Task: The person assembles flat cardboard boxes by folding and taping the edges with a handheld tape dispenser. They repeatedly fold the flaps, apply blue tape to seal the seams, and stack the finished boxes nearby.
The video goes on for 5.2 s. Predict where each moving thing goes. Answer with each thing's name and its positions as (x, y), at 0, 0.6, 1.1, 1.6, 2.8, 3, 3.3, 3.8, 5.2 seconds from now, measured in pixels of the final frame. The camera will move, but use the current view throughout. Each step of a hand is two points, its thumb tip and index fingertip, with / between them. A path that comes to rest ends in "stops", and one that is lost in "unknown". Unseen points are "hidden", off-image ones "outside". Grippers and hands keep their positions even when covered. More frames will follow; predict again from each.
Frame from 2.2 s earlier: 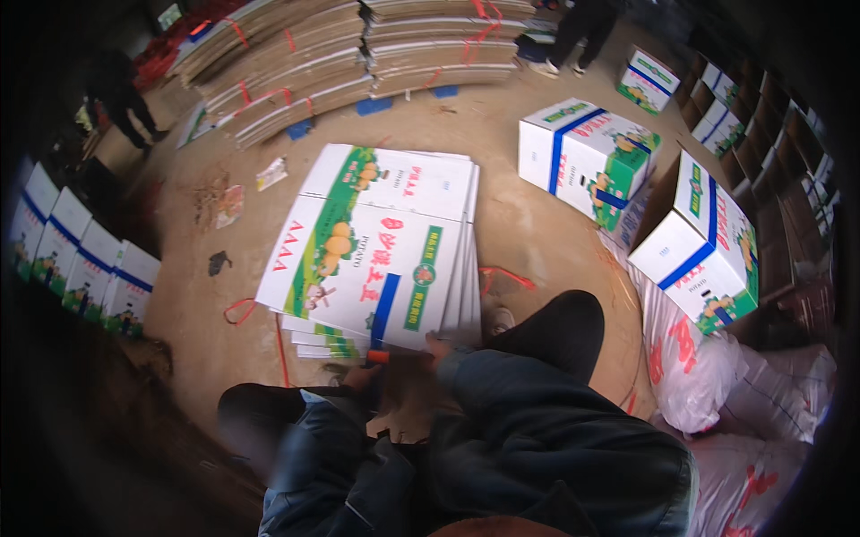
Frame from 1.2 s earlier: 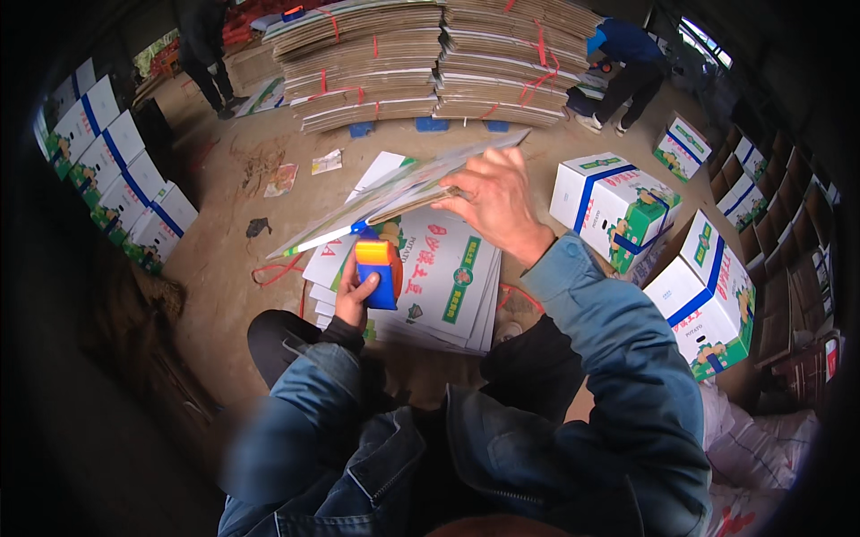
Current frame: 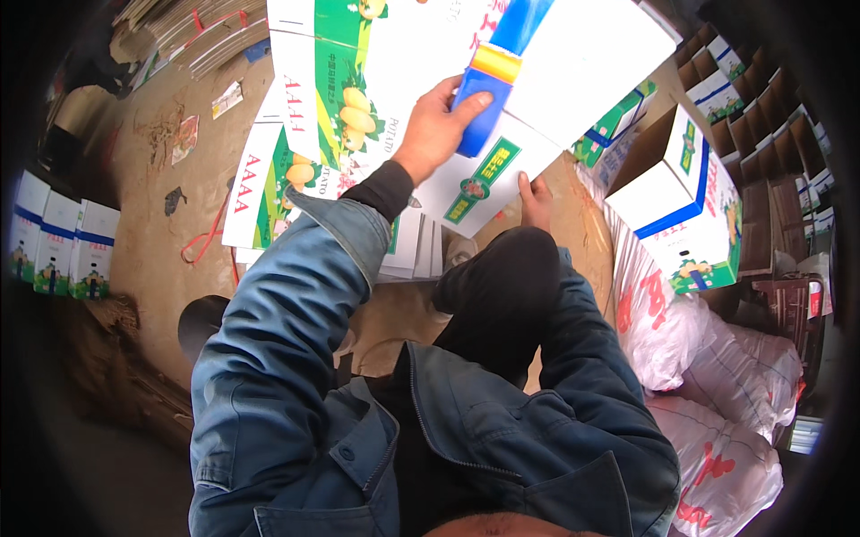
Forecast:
white and green printed potato box: (450, 81) (413, 153) (389, 179) (379, 189) (372, 188) (381, 184) (379, 167) (388, 123) (358, 204)
blue and orange tape dispenser: (484, 91) (367, 255) (344, 297) (343, 309) (347, 307) (345, 305) (341, 310) (301, 240) (407, 317)
left hand: (485, 99)/(476, 86) (367, 253)/(362, 253) (342, 293)/(339, 296) (344, 304)/(339, 306) (347, 300)/(341, 305) (346, 302)/(337, 308) (345, 304)/(338, 299) (319, 245)/(309, 220) (404, 309)/(407, 307)
right hand: (521, 178)/(519, 170) (498, 162)/(498, 173) (465, 195)/(467, 202) (454, 227)/(465, 222) (439, 248)/(463, 217) (445, 243)/(461, 218) (427, 243)/(416, 233) (431, 164)/(416, 150) (449, 200)/(455, 201)

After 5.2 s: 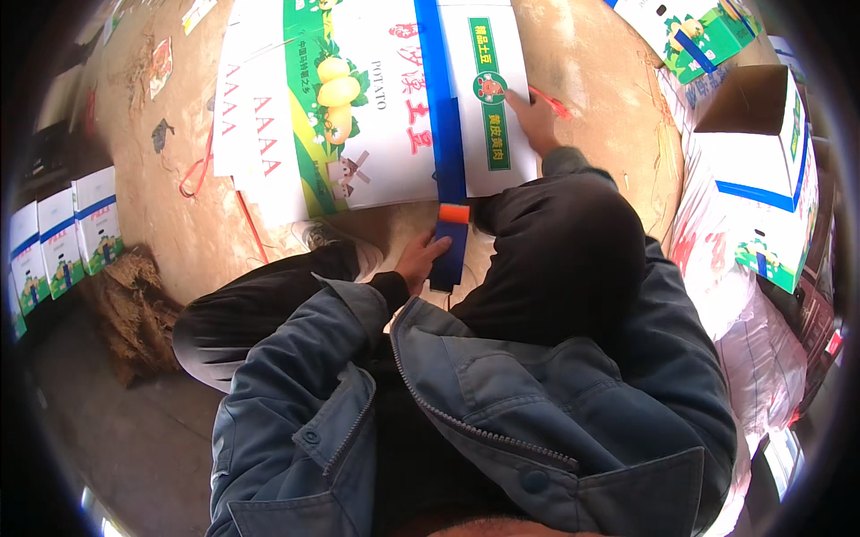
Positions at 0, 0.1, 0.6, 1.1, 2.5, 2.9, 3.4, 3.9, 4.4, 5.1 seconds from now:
white and green printed potato box: (383, 94) (384, 88) (385, 90) (381, 75) (307, 50) (295, 110) (268, 60) (664, 266) (446, 306) (362, 95)
blue and orange tape dispenser: (450, 242) (459, 242) (451, 236) (448, 232) (310, 151) (238, 184) (117, 269) (460, 347) hidden hidden
left hand: (447, 235)/(450, 227) (455, 238)/(456, 228) (453, 231)/(453, 225) (452, 232)/(449, 221) (259, 151)/(265, 126) (158, 189)/(179, 144) (200, 242)/(175, 219) (500, 414)/(496, 364) unknown
right hand: (506, 91)/(513, 90) (508, 110)/(513, 112) (506, 124)/(507, 133) (505, 125)/(505, 137) (583, 61)/(560, 71) (508, 138)/(488, 132) (454, 156)/(449, 172) unknown

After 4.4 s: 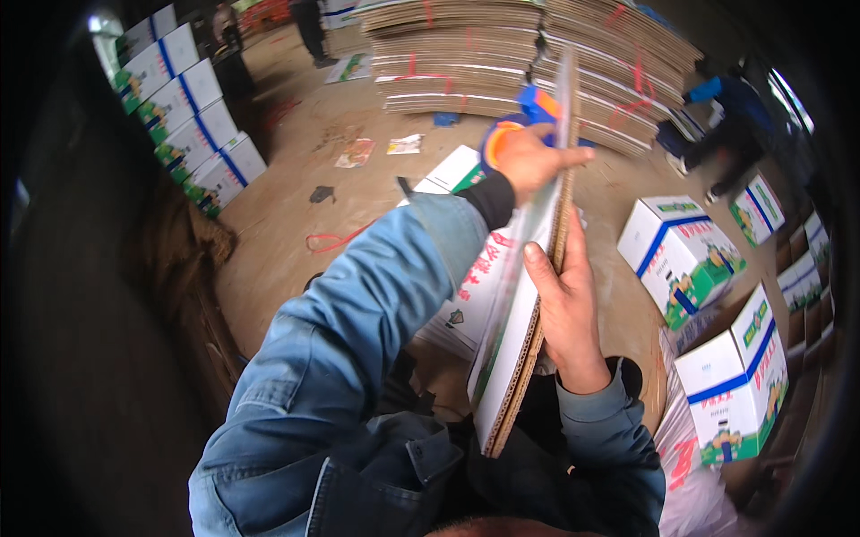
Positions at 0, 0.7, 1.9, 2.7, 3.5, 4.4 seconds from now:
white and green printed potato box: (531, 275) (524, 230) (550, 251) (536, 229) (527, 250) (492, 247)
blue and orange tape dispenser: (521, 132) (432, 104) (416, 166) (411, 158) (475, 145) (471, 142)
left hand: (589, 152)/(552, 135) (440, 143)/(458, 132) (429, 231)/(447, 186) (433, 222)/(443, 177) (515, 217)/(504, 187) (461, 191)/(481, 171)
right hand: (533, 242)/(563, 203) (599, 204)/(594, 197) (537, 271)/(546, 279) (546, 105)/(579, 91) (566, 162)/(561, 170) (577, 155)/(573, 149)

